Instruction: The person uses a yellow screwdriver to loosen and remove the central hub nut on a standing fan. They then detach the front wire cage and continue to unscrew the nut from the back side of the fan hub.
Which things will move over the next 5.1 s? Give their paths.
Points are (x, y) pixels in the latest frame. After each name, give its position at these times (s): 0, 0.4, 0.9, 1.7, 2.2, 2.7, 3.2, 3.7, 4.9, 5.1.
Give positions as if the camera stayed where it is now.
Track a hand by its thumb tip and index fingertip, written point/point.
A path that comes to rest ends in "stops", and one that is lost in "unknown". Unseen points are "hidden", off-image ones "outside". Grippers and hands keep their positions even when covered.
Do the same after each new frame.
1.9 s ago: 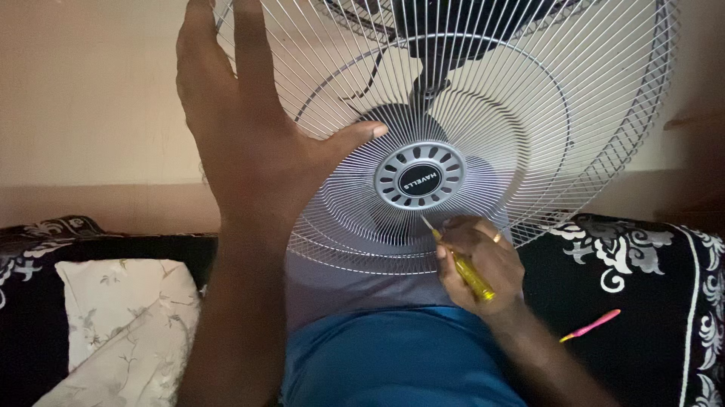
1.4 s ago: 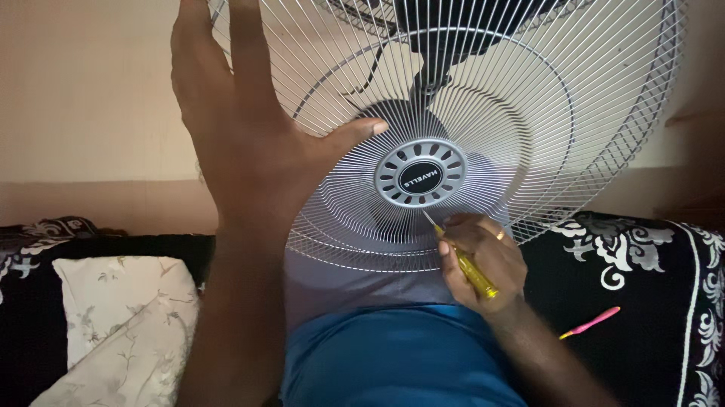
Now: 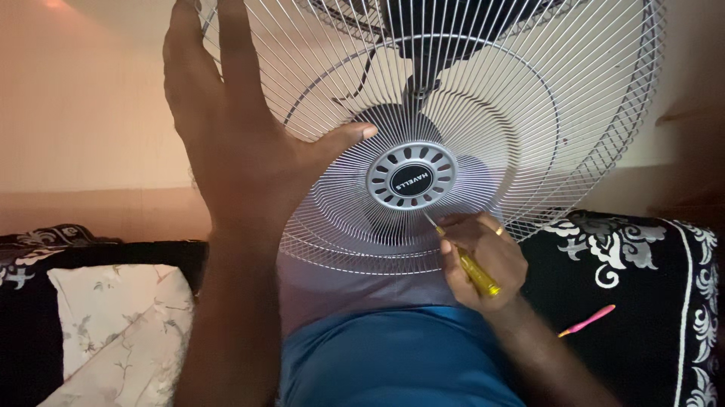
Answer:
yellow screwdriver: (467, 262) (470, 259) (475, 258) (478, 256) (482, 255) (487, 255) (487, 255) (485, 256) (512, 249) (508, 248)
left hand: (343, 150)/(229, 32) (343, 151)/(230, 29) (343, 152)/(227, 29) (343, 153)/(223, 24) (344, 150)/(219, 20) stops
right hand: (444, 240)/(449, 243) (447, 235)/(453, 239) (450, 235)/(456, 237) (454, 232)/(458, 237) (456, 231)/(466, 236) (461, 228)/(468, 235) (461, 233)/(467, 238) (464, 235)/(467, 241) (492, 224)/(494, 221) (483, 223)/(488, 221)

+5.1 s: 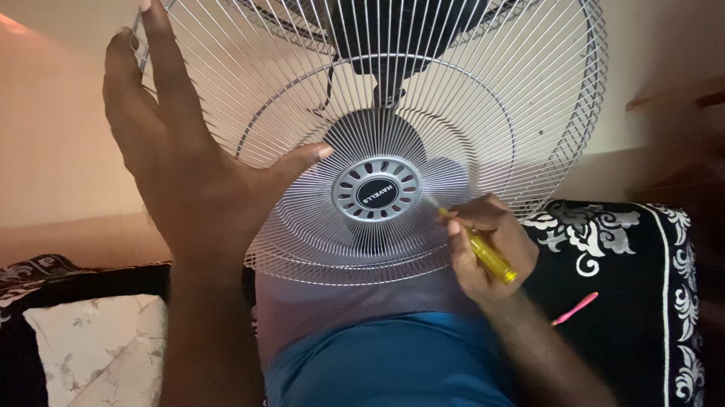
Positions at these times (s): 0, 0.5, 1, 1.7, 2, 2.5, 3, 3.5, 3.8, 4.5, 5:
yellow screwdriver: (478, 244) (481, 239) (483, 235) (470, 226) (470, 227) (463, 219) (472, 232) (457, 241) (454, 245) (456, 242) (464, 238)
left hand: (312, 173)/(153, 40) (312, 176)/(156, 57) (314, 178)/(153, 58) (316, 179)/(153, 58) (317, 177)/(153, 62) (316, 179)/(150, 59) (318, 181)/(151, 60) (318, 179)/(151, 54) (316, 181)/(151, 63) (316, 180)/(145, 61) (314, 181)/(144, 56)
right hand: (453, 221)/(457, 219) (456, 215)/(462, 212) (455, 210)/(462, 205) (441, 202)/(456, 196) (440, 200)/(453, 198) (434, 200)/(438, 186) (443, 211)/(444, 205) (432, 217)/(436, 212) (424, 221)/(427, 218) (430, 224)/(436, 216) (433, 230)/(436, 208)

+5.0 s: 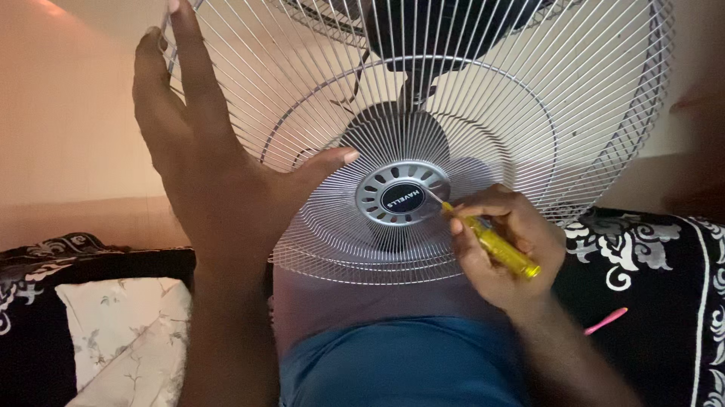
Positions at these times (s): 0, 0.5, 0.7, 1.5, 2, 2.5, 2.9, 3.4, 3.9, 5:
yellow screwdriver: (489, 239) (491, 220) (476, 213) (497, 209) (495, 204) (485, 204) (465, 204) (444, 207) (479, 219) (513, 224)
left hand: (340, 173)/(180, 39) (342, 176)/(177, 39) (347, 174)/(177, 40) (344, 179)/(182, 59) (341, 182)/(183, 62) (341, 182)/(191, 63) (340, 182)/(191, 65) (339, 180)/(189, 66) (338, 181)/(191, 70) (340, 178)/(191, 64)
right hand: (457, 229)/(462, 206) (455, 208)/(465, 196) (440, 207)/(463, 191) (466, 199)/(488, 190) (467, 201)/(512, 179) (455, 206)/(492, 183) (436, 212)/(474, 178) (420, 218)/(440, 171) (455, 229)/(468, 200) (491, 222)/(522, 205)

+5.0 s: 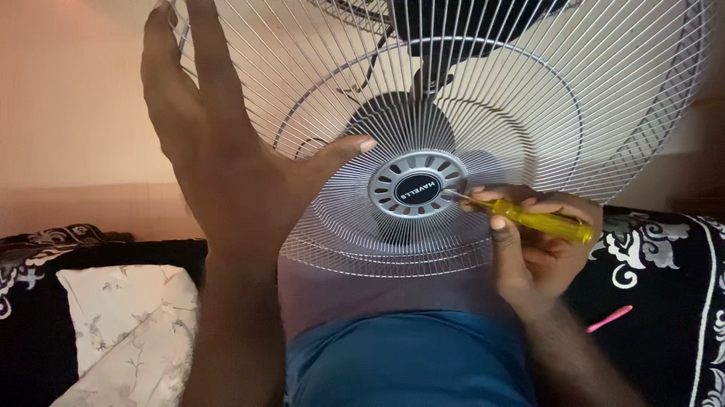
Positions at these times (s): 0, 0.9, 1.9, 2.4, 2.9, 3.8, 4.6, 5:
yellow screwdriver: (526, 218) (522, 219) (500, 235) (508, 225) (509, 224) (487, 243) (519, 213) (523, 215)
left hand: (350, 167)/(201, 42) (351, 169)/(193, 34) (350, 169)/(194, 35) (354, 167)/(198, 31) (351, 168)/(201, 38) (350, 169)/(199, 39) (446, 232)/(425, 163) (451, 221)/(449, 204)
right hand: (502, 216)/(536, 199) (492, 223)/(532, 205) (478, 240)/(496, 220) (481, 232)/(508, 209) (485, 230)/(513, 207) (461, 248)/(482, 226) (527, 216)/(516, 207) (532, 220)/(517, 211)

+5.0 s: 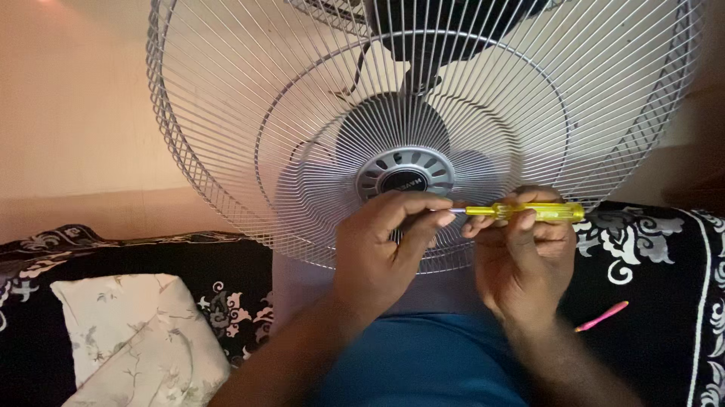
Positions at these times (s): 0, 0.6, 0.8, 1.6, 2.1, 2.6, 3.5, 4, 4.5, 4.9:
round silver wire fan grille: (404, 179) (404, 179) (404, 179) (413, 157) (384, 209) (327, 302) (273, 211) (409, 152) (410, 134) (427, 132)
yellow screwdriver: (520, 211) (526, 215) (525, 221) (665, 177) (590, 190) (480, 233) (515, 190) (683, 174) (714, 177) (544, 208)
left hand: (447, 219)/(445, 201) (379, 203)/(391, 212) (399, 221)/(403, 229) (161, 134)/(210, 122) (168, 215)/(201, 195) (140, 314)/(150, 275) (27, 253)/(60, 222) (189, 200)/(189, 170) (196, 159)/(188, 137) (230, 143)/(202, 125)
right hand: (529, 216)/(515, 207) (541, 215)/(529, 215) (541, 224)/(533, 215) (636, 170)/(645, 164) (589, 192)/(571, 173) (462, 234)/(463, 226) (488, 215)/(515, 189) (652, 156)/(675, 173) (658, 151)/(698, 169) (509, 201)/(520, 196)

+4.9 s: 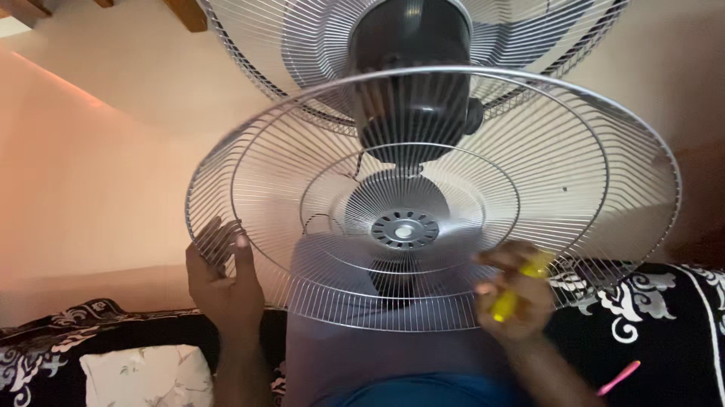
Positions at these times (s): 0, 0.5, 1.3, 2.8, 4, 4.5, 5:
round silver wire fan grille: (407, 225) (394, 230) (392, 227) (392, 229) (393, 226) stops
yellow screwdriver: (518, 289) (472, 275) (441, 272) (427, 290) (427, 277) stops
left hand: (241, 238)/(218, 224) (371, 273)/(326, 251) (422, 273)/(412, 240) (414, 258)/(382, 214) (417, 253)/(385, 215) stops
right hand: (486, 283)/(496, 278) (454, 265)/(454, 247) (423, 250)/(426, 241) (403, 255)/(409, 255) (410, 248)/(419, 245) stops

